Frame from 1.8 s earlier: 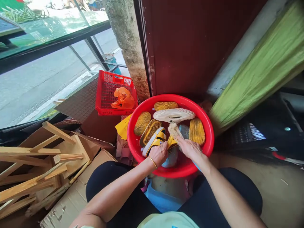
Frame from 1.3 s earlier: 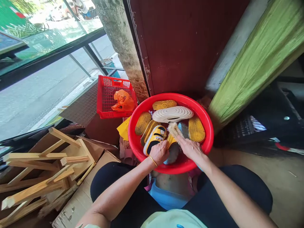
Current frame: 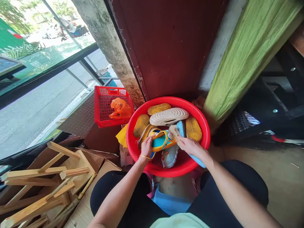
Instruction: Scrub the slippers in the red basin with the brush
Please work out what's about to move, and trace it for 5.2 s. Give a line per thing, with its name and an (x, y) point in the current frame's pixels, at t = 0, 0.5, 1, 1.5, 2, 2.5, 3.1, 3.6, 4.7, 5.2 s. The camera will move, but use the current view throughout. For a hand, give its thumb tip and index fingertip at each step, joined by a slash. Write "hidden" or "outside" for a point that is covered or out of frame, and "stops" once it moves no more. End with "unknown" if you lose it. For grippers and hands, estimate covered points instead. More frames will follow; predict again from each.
scrub brush with blue handle: (181, 141) (183, 141) (173, 142) (175, 144) (176, 135) (174, 135) (186, 140) (174, 139) (171, 140) (182, 139)
yellow slipper with dark blue insole: (152, 153) (152, 153) (153, 140) (157, 136) (149, 136) (154, 138) (154, 138) (149, 141) (147, 135) (152, 134)
yellow slipper with teal insole: (162, 140) (165, 139) (166, 148) stops
left hand: (152, 137)/(155, 137) (154, 137)/(155, 138) (160, 146)/(158, 153) (151, 134)/(154, 137) (160, 141)/(158, 140) (164, 141)/(163, 141) (160, 138)/(159, 138) (167, 143)/(167, 140) (152, 131)/(153, 131) (143, 127)/(151, 127)
right hand: (179, 142)/(176, 138) (182, 140)/(179, 136) (175, 146)/(171, 139) (175, 147)/(171, 141) (177, 142)/(172, 133) (175, 140)/(169, 134) (187, 146)/(180, 140) (176, 145)/(171, 138) (177, 145)/(169, 138) (184, 144)/(179, 136)

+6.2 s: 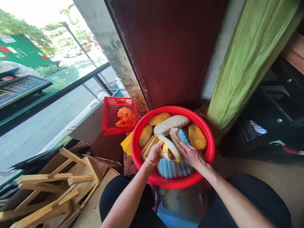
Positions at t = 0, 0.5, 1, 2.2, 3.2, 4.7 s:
scrub brush with blue handle: (180, 145) (176, 148) (182, 153) (184, 154) (189, 131) (188, 147)
yellow slipper with dark blue insole: (169, 149) (156, 142) (162, 146) (171, 152) stops
white clog slipper: (171, 125) (171, 125) (171, 125) (167, 129) (167, 136) (168, 134)
left hand: (163, 141)/(166, 145) (173, 149)/(170, 147) (173, 149)/(167, 150) (160, 137)/(160, 134) (166, 151)/(154, 133) (164, 151)/(160, 140)
right hand: (182, 148)/(179, 142) (179, 154)/(175, 148) (183, 156)/(178, 150) (183, 156)/(179, 153) (189, 137)/(187, 130) (190, 154)/(184, 146)

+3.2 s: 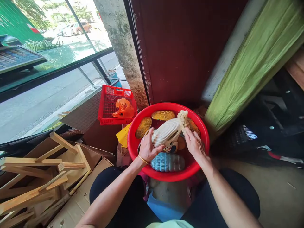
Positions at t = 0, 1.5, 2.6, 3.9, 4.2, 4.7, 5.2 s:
scrub brush with blue handle: (187, 130) (184, 145) (167, 147) (192, 139) (189, 135) (191, 137) (187, 135)
white clog slipper: (167, 132) (167, 130) (173, 133) (174, 143) (165, 128) (167, 122) (173, 131)
left hand: (164, 146)/(153, 128) (161, 147)/(157, 136) (158, 153)/(159, 142) (167, 157)/(162, 152) (154, 133)/(152, 135) (165, 136)/(161, 131) (169, 149)/(174, 146)
right hand: (187, 135)/(185, 128) (186, 152)/(181, 144) (173, 152)/(167, 145) (190, 143)/(189, 134) (189, 140)/(187, 131) (189, 140)/(188, 130) (185, 139)/(182, 132)

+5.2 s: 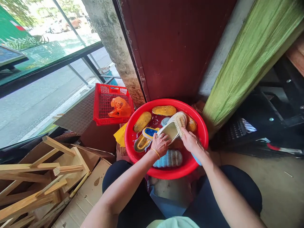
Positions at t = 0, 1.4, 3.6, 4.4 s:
scrub brush with blue handle: (185, 132) (181, 126) (178, 131) (179, 133)
yellow slipper with dark blue insole: (151, 134) (151, 134) (146, 151) (155, 157)
white clog slipper: (171, 129) (166, 120) (155, 123) (155, 123)
left hand: (168, 146)/(172, 143) (159, 128)/(158, 125) (167, 164)/(166, 156) (145, 130)/(146, 125)

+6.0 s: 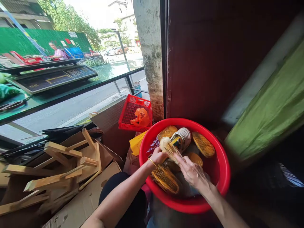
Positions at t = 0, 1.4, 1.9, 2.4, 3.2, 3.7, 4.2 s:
scrub brush with blue handle: (175, 155) (195, 148) (192, 147) (192, 151) (183, 178) (196, 167) (208, 157)
yellow slipper with green decoration: hidden (172, 145) (172, 144) (169, 143) (173, 147) (174, 145) (187, 150)
right hand: (184, 161)/(177, 150) (195, 154)/(192, 144) (192, 155)/(189, 146) (196, 159)/(191, 149) (179, 171)/(174, 174) unknown

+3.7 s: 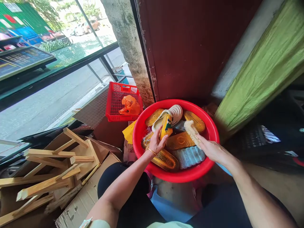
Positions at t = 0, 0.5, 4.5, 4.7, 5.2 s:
scrub brush with blue handle: (189, 144) (199, 133) (193, 124) (190, 124) (183, 128)
yellow slipper with teal insole: (181, 141) (181, 141) (171, 133) (184, 145) (184, 145)
yellow slipper with green decoration: (166, 127) (181, 130) (179, 128) stops
yellow slipper with white-edged sole: (148, 140) (148, 140) (148, 140) (148, 140) (154, 136)
left hand: (168, 136)/(163, 125) (173, 135)/(175, 128) (167, 135)/(169, 133) (168, 136)/(167, 128) (157, 141)/(153, 130)

